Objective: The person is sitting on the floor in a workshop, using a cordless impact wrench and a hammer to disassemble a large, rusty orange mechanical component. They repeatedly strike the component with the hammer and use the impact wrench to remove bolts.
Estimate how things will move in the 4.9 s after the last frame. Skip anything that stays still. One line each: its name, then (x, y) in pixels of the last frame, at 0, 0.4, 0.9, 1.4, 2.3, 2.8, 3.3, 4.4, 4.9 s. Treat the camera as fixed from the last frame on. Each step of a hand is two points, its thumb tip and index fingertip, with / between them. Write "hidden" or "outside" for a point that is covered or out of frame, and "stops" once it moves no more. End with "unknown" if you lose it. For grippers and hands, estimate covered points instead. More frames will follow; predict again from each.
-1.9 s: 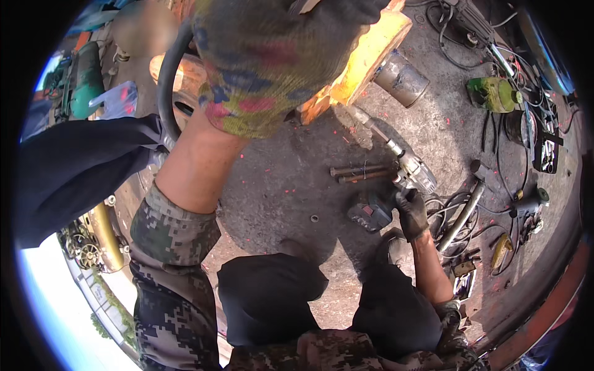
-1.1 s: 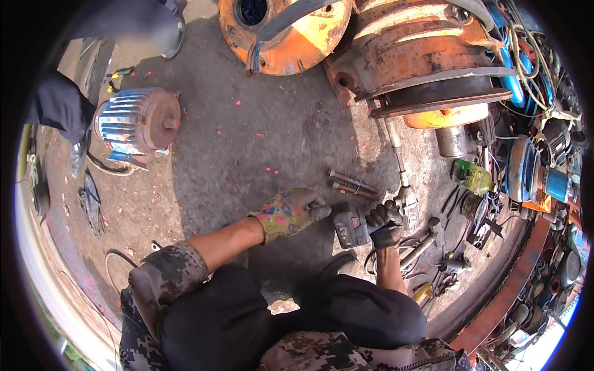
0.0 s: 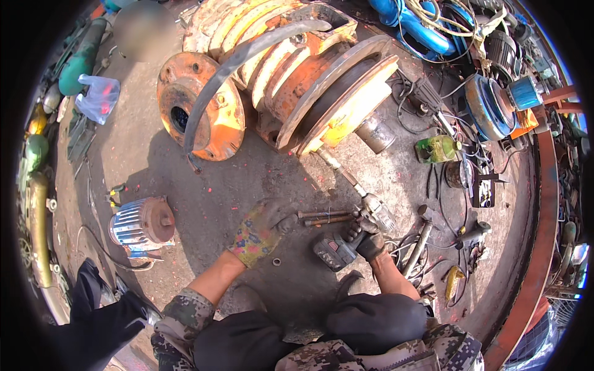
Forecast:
hammer with metal handle: (420, 239) (427, 236) (427, 240) (442, 204) (458, 174) (414, 226) (407, 238) stops
left hand: (293, 220)/(290, 200) (377, 92)/(371, 45) (400, 39)/(371, 38) (378, 44)/(355, 49) (371, 51)/(350, 55) (311, 42)/(320, 30) (316, 4)/(318, 2) (394, 38)/(378, 33) (391, 28)/(373, 35)
right hand: (364, 218)/(356, 215) (396, 243)/(401, 241) (424, 243)/(418, 241) (417, 217)/(415, 220) (433, 181)/(430, 185) (401, 237)/(393, 243) (414, 270)/(413, 271) (399, 94)/(394, 96) (389, 84)/(393, 80)

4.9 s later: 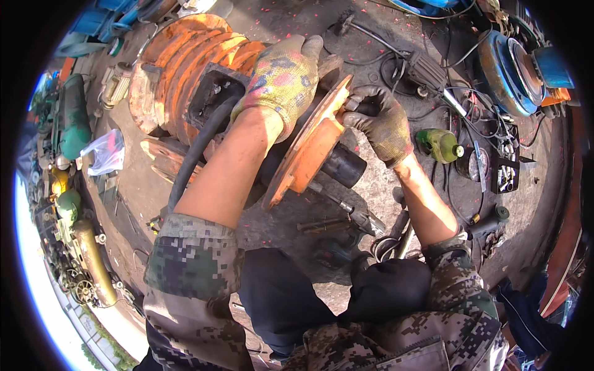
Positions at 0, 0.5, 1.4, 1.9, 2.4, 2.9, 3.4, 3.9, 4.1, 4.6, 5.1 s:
hammer with metal handle: (407, 236) (407, 236) (407, 236) (407, 236) (407, 236) (407, 236) (407, 236) (407, 236) (406, 233) (413, 239) (381, 198)
short rusty bolt: (345, 106) (345, 108) (344, 104) (376, 109) (432, 217) (436, 253) (421, 252) (436, 256) stops
left hand: (317, 42)/(305, 52) (315, 42)/(302, 53) (320, 44)/(305, 56) (328, 59)/(317, 46) (324, 53)/(318, 37) (326, 35)/(315, 30) (298, 26)/(306, 48) (354, 79)/(329, 70) (331, 90)/(325, 41) (327, 101)/(314, 57) (315, 112)/(308, 67)
right hand: (343, 112)/(353, 95) (343, 107)/(352, 99) (338, 108)/(349, 106) (396, 117)/(388, 128) (438, 223)/(431, 216) (437, 257)/(437, 250) (420, 254)/(415, 256) (402, 240)/(417, 237) (399, 234)/(408, 232) (402, 231)/(404, 235) (360, 193)/(356, 194)

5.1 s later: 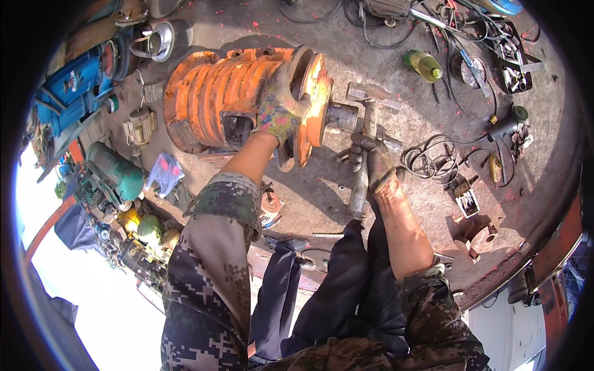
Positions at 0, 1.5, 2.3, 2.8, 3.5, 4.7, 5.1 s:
hammer with metal handle: (367, 142) (364, 145) (383, 196) (332, 177) (408, 186) (439, 141) (439, 141)
left hand: (305, 95)/(284, 64) (303, 95)/(279, 65) (298, 84)/(282, 60) (292, 85)/(273, 68) (298, 91)/(279, 65) (294, 89)/(277, 63) (305, 70)/(290, 48)
right hand: (357, 137)/(355, 139) (347, 139)/(349, 144) (368, 193)/(372, 194) (320, 182)/(322, 182) (394, 182)/(394, 182) (402, 161)/(409, 153) (380, 152)/(376, 148)

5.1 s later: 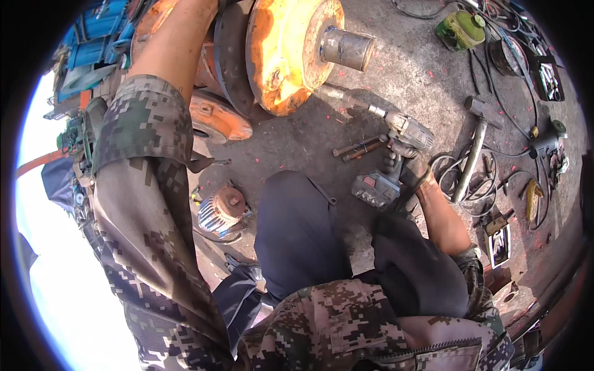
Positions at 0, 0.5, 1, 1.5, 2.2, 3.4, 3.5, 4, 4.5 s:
hammer with metal handle: (475, 148) (475, 148) (475, 148) (475, 148) (475, 148) (486, 137) (480, 141) (436, 78) (363, 33)
left hand: outside outside outside outside outside outside outside outside/(261, 18) outside/(266, 5)
right hand: (394, 146)/(389, 142) (391, 151)/(389, 144) (389, 149)/(389, 145) (388, 147)/(390, 145) (390, 149)/(385, 142) (480, 130)/(481, 134) (472, 133)/(476, 138) (417, 84)/(419, 89) (341, 58)/(347, 63)

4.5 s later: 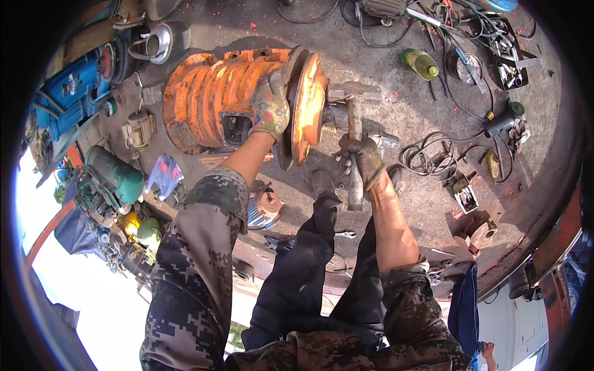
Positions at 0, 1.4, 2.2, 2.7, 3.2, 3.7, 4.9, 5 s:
hammer with metal handle: (355, 137) (423, 151) stops
left hand: (277, 78)/(277, 82) (240, 86)/(235, 67) (206, 70)/(201, 56) (186, 72)/(182, 58) (220, 71)/(215, 56) (252, 58)/(250, 48) (256, 57)/(254, 54) (259, 56)/(256, 54)
right hand: (343, 143)/(346, 145) (426, 168)/(427, 168) (443, 165)/(447, 164) (437, 153)/(441, 151) (423, 176)/(427, 171) (438, 189)/(443, 188) (435, 158)/(438, 154) (433, 159)/(437, 155)

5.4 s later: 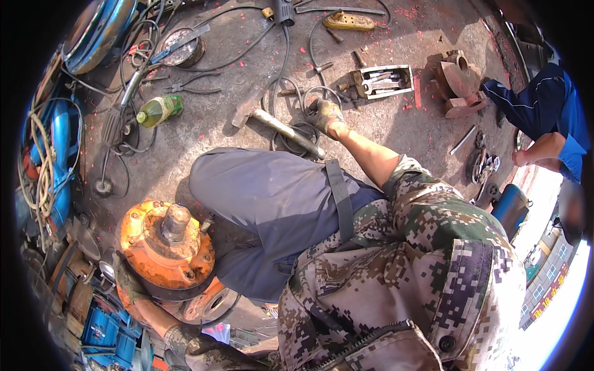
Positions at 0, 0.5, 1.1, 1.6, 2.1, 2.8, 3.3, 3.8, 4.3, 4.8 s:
short rusty bolt: (323, 68) (323, 68) (323, 68) (323, 68) (322, 70) (131, 225) (138, 228) (137, 233) (139, 241) (141, 232)
right hand: (309, 116)/(313, 109) (350, 105)/(351, 96) (349, 98)/(346, 83) (353, 108)/(346, 94) (330, 78)/(321, 68) (134, 215)/(132, 210) (146, 220)/(141, 213) (139, 233)/(136, 225) (136, 241)/(140, 228) (140, 230)/(138, 223)

